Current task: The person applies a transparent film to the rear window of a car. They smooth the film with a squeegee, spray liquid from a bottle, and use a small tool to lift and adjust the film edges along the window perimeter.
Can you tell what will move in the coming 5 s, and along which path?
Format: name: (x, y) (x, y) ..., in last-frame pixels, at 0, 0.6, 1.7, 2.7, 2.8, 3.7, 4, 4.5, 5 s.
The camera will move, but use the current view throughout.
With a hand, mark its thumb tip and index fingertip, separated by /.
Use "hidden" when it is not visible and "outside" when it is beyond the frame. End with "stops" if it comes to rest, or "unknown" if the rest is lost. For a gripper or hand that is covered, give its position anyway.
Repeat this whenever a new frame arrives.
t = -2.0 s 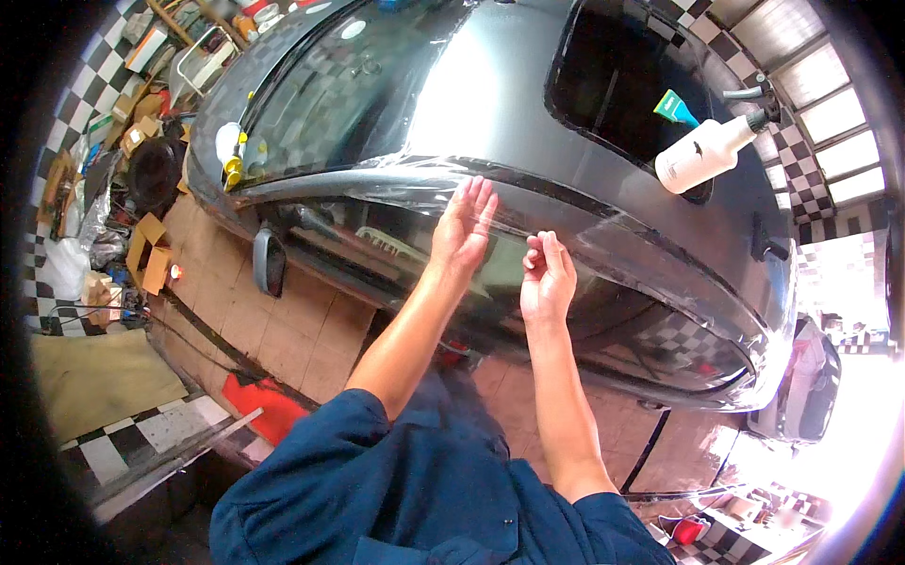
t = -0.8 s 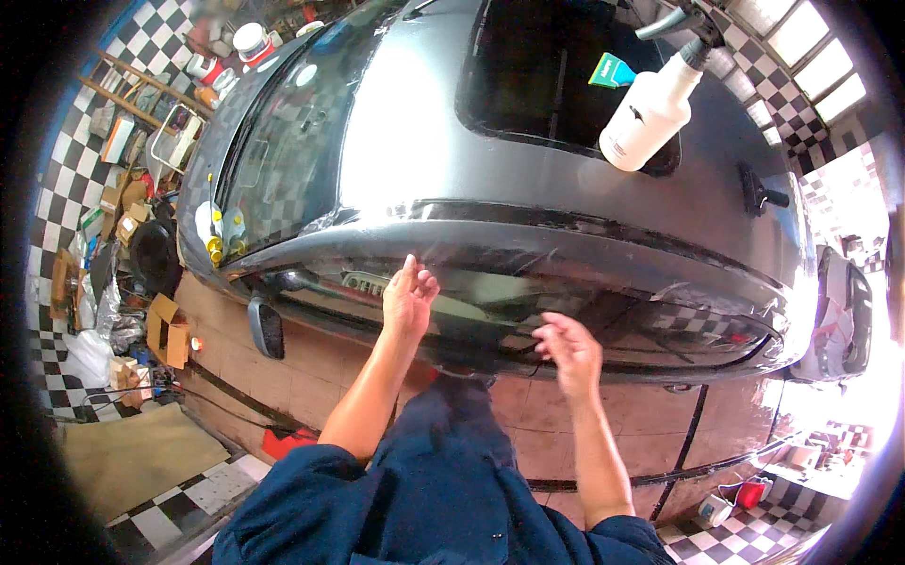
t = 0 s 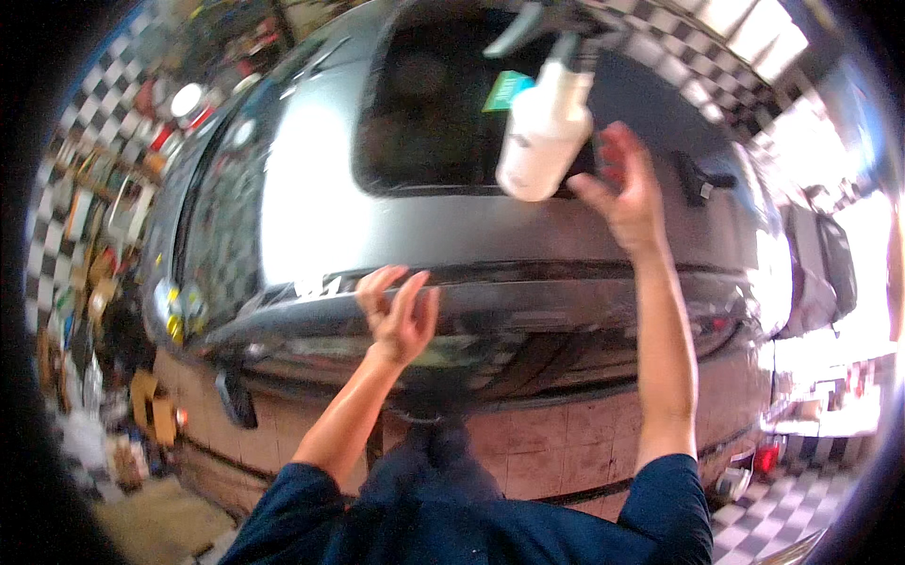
white spray bottle with grey trigger: (546, 133) (541, 101) (546, 30) stops
blue-handled squeegee with yellow blade: (513, 92) (513, 92) (513, 92) (428, 105) (388, 122) (443, 145) (363, 280) (381, 216) (387, 235)
left hand: (428, 291)/(422, 275) (445, 286)/(436, 270) (439, 288)/(426, 270) (454, 287)/(438, 266) (456, 285)/(440, 266) (462, 281)/(442, 264) (419, 280)/(361, 251) (364, 294)/(352, 273) (253, 356)/(252, 350)
right hand: (575, 183)/(613, 127) (544, 41)/(563, 36) (680, 94)/(692, 89) (462, 109)/(448, 87) (416, 120)/(405, 103) (473, 133)/(466, 122) (417, 265)/(418, 246) (413, 227)/(411, 210) (415, 224)/(395, 219)

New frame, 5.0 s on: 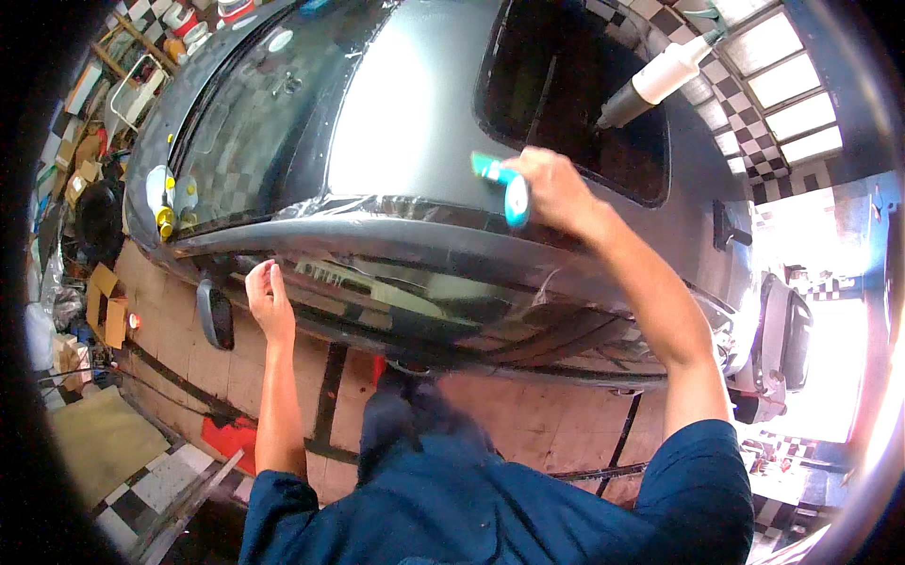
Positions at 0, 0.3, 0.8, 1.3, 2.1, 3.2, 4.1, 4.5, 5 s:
blue-handled squeegee with yellow blade: (506, 182) (537, 97) (561, 159) (551, 210) (515, 143) (562, 89) (556, 154) (518, 102) (580, 107)
left hand: (274, 269)/(273, 262) (267, 207)/(267, 202) (262, 214)/(268, 210) (257, 218)/(262, 213) (251, 211)/(257, 208) (261, 212)/(265, 207) stops
right hand: (522, 181)/(507, 169) (548, 102)/(536, 91) (564, 159)/(552, 156) (552, 207)/(540, 194) (523, 141)/(517, 133) (543, 96)/(539, 78) (542, 153)/(545, 156) (497, 102)/(501, 100) (561, 106)/(562, 95)

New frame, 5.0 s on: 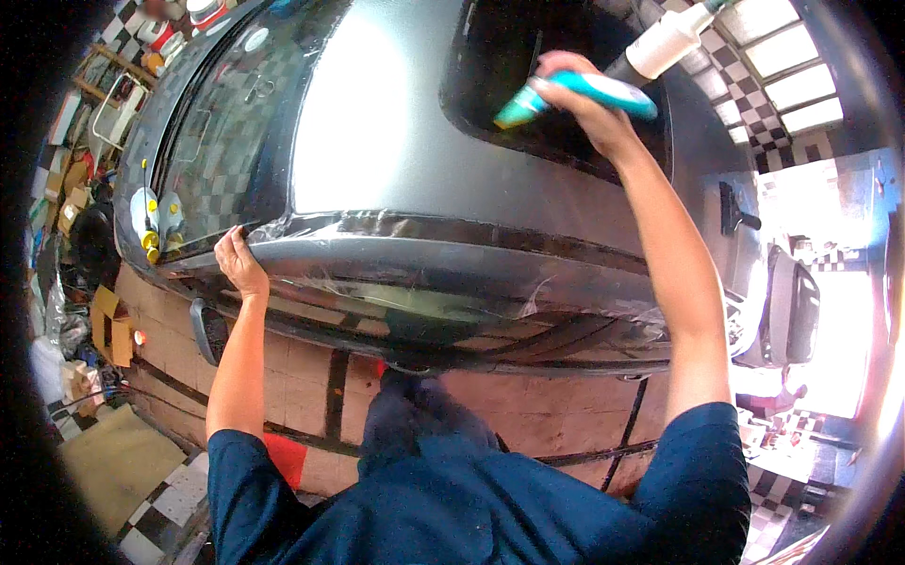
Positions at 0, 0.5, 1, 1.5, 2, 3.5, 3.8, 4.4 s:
blue-handled squeegee with yellow blade: (563, 90) (622, 196) (594, 187) (621, 211) (623, 246) (507, 76) (471, 159) (467, 107)
right hand: (542, 89)/(543, 75) (606, 194)/(607, 187) (577, 176)/(587, 181) (607, 196)/(614, 201) (613, 236)/(622, 234) (491, 64)/(520, 93) (459, 158)/(488, 158) (452, 101)/(470, 103)

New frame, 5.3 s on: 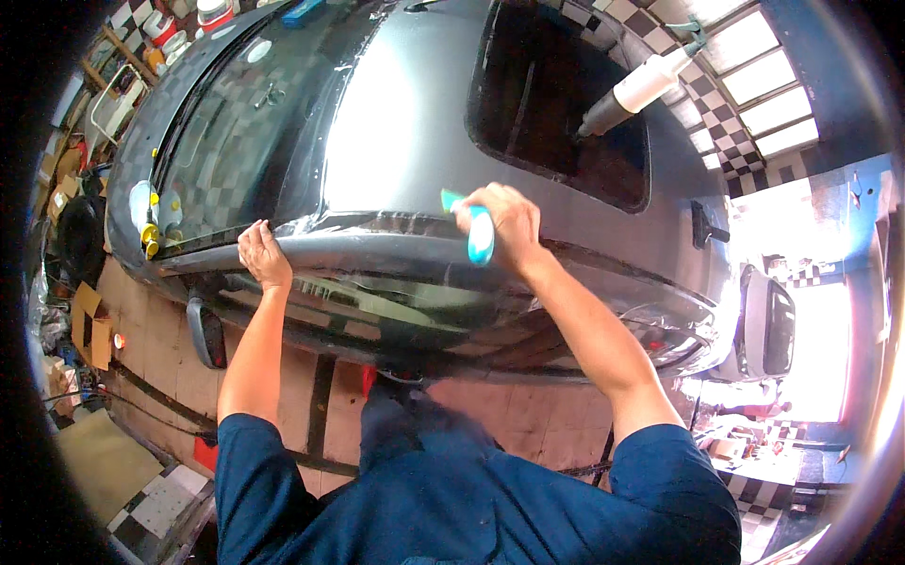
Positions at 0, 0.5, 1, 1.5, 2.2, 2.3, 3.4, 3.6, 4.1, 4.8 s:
blue-handled squeegee with yellow blade: (472, 222) (488, 225) (619, 250) (613, 269) (614, 266) (614, 266) (628, 193) (521, 227) (608, 235) (463, 223)
left hand: (263, 227)/(263, 220) (259, 227)/(262, 221) (250, 229)/(254, 223) (235, 227)/(242, 224) (227, 231)/(232, 229) (227, 230)/(233, 229) (239, 229)/(242, 228) (235, 226)/(240, 224) (247, 226)/(248, 221) (258, 229)/(259, 223)
right hand: (461, 209)/(474, 210) (486, 214)/(490, 211) (610, 227)/(623, 226) (608, 252)/(624, 247) (614, 256)/(622, 247) (614, 256)/(622, 247) (628, 201)/(630, 197) (537, 221)/(535, 216) (613, 227)/(615, 216) (461, 209)/(461, 194)

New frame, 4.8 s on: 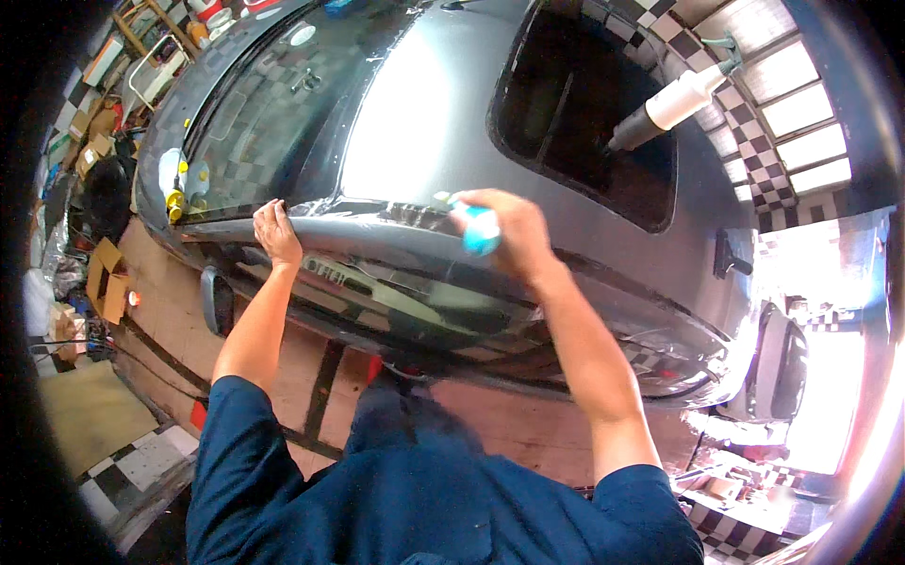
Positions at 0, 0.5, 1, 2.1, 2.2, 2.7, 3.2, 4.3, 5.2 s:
blue-handled squeegee with yellow blade: (474, 223) (512, 199) (654, 265) (636, 263) (635, 263) (639, 264) (636, 262) (648, 225) (475, 195)
left hand: (278, 207)/(280, 201) (283, 205)/(285, 200) (289, 200)/(285, 199) (503, 127)/(483, 92) (523, 157)/(504, 115) (554, 237)/(559, 195) (568, 237)/(567, 190) (577, 250)/(574, 214) (382, 373)/(370, 355)
right hand: (472, 208)/(475, 194) (509, 193)/(511, 179) (670, 252)/(661, 248) unknown

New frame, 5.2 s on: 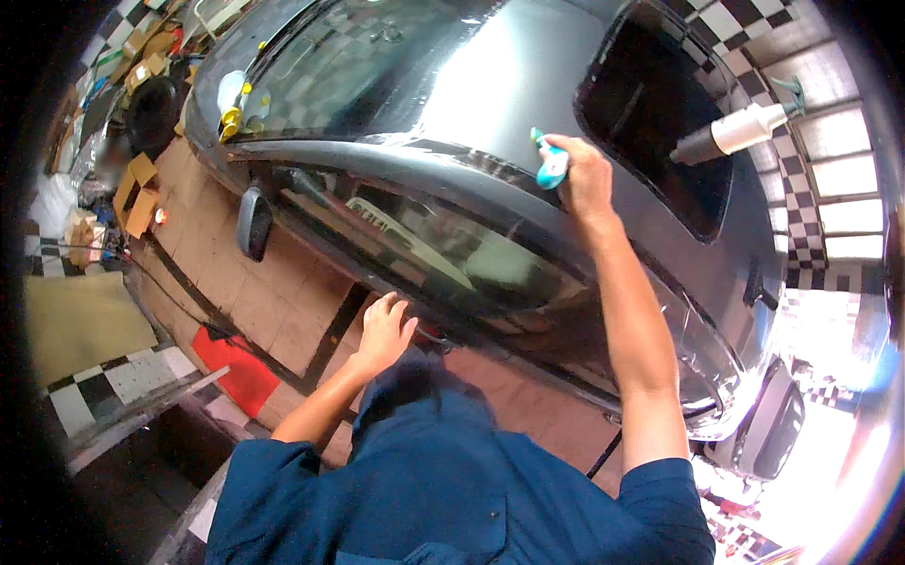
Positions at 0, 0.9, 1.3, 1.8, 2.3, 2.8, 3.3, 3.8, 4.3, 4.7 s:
blue-handled squeegee with yellow blade: (549, 160) (496, 147) (518, 182) (536, 369) (540, 395) (629, 227) (522, 52) (534, 22) (491, 18) (418, 81)
left hand: (413, 322)/(404, 302) (377, 367)/(369, 362) (379, 370)/(378, 379) (396, 334)/(389, 329) (494, 252)/(499, 229) (334, 122)/(329, 113) (349, 117)/(343, 110) (353, 121)/(346, 112) (353, 121)/(345, 111) (347, 124)/(341, 114)
right hand: (544, 159)/(546, 144) (493, 137)/(488, 128) (522, 176)/(514, 160) (535, 360)/(536, 350) (544, 383)/(545, 377) (632, 212)/(634, 203) (516, 53)/(526, 55) (518, 23)/(531, 20) (477, 25)/(487, 26) (417, 85)/(425, 78)

